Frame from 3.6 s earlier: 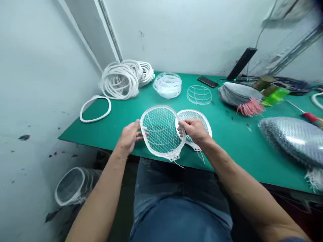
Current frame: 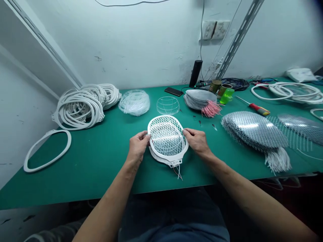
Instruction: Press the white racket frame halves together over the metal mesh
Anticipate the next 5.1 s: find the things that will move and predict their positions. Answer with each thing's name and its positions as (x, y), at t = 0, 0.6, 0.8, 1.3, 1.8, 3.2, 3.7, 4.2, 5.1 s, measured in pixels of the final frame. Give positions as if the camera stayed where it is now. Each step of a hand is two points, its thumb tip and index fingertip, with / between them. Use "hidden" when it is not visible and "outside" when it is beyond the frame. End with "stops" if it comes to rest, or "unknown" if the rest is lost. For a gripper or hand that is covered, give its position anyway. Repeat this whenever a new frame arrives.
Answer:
left hand: (153, 134)/(150, 132) (155, 141)/(151, 135) (159, 156)/(152, 135) (158, 161)/(152, 138) stops
right hand: (183, 131)/(181, 133) (183, 135)/(181, 131) (183, 134)/(181, 132) (182, 161)/(180, 134) stops

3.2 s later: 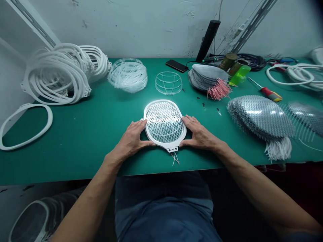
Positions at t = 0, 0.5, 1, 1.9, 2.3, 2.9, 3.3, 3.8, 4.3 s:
left hand: (155, 144)/(149, 120) (154, 145)/(150, 120) (154, 145)/(149, 121) (154, 145)/(148, 122) (155, 144)/(148, 122) (153, 146)/(151, 126) (153, 146)/(150, 129) (153, 145)/(149, 129) (166, 146)/(151, 124)

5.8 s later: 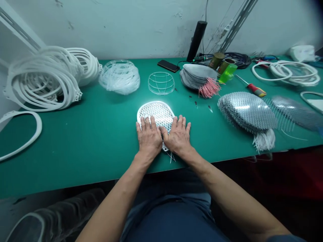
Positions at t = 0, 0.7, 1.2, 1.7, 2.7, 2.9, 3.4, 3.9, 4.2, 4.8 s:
left hand: (158, 128)/(151, 117) (157, 128)/(153, 117) (154, 123)/(141, 113) (156, 124)/(143, 113) (153, 116)/(143, 108) (153, 111)/(148, 104) (153, 112)/(148, 105) (153, 111)/(148, 103) (155, 112)/(149, 104) (156, 116)/(151, 106)
right hand: (162, 126)/(177, 117) (165, 119)/(168, 109) (165, 120)/(169, 110) (166, 118)/(169, 112) (160, 109)/(161, 103) (161, 108)/(161, 103) (159, 108)/(158, 102) (156, 110)/(161, 101) (157, 110)/(162, 102) (161, 109)/(165, 100)

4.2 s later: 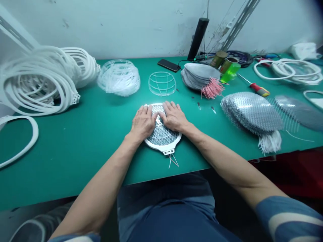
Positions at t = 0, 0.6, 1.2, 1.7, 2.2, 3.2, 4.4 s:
left hand: (156, 115)/(150, 106) (158, 119)/(152, 109) (151, 118)/(142, 112) (172, 151)/(163, 147) (172, 151)/(167, 149) (153, 147)/(148, 132) (154, 134)/(146, 123)
right hand: (158, 113)/(163, 104) (163, 112)/(167, 102) (164, 119)/(167, 110) (163, 120)/(166, 113) (162, 124)/(167, 112) (164, 124)/(167, 113) (165, 122)/(169, 112)

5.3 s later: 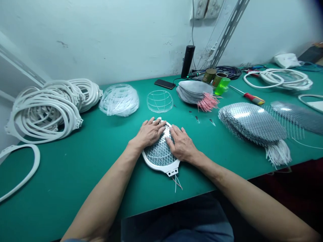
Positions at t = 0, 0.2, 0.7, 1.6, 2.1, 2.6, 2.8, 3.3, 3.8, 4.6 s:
left hand: (164, 129)/(166, 121) (165, 128)/(167, 121) (162, 128)/(164, 121) (165, 129)/(168, 121) (166, 130)/(168, 122) (165, 129)/(168, 122) (166, 128)/(168, 122) (165, 129)/(167, 121) (171, 139)/(167, 123) (148, 135)/(144, 125)
right hand: (167, 139)/(169, 128) (167, 139)/(169, 127) (167, 138)/(169, 128) (170, 133)/(175, 118) (150, 145)/(152, 125) (166, 128)/(169, 117) (175, 118)/(176, 106) (168, 128)/(167, 121) unknown

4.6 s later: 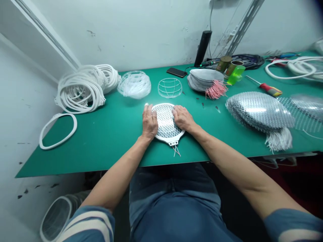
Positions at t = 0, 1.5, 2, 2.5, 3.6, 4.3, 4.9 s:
white racket frame half with mesh: (167, 123) (166, 130) stops
left hand: (155, 112)/(152, 105) (159, 119)/(154, 113) unknown
right hand: (173, 111)/(172, 109) (168, 111)/(168, 107) (169, 101)/(170, 93) (157, 94)/(156, 88) (164, 117)/(169, 110) (166, 116)/(169, 110) (166, 115)/(169, 110)

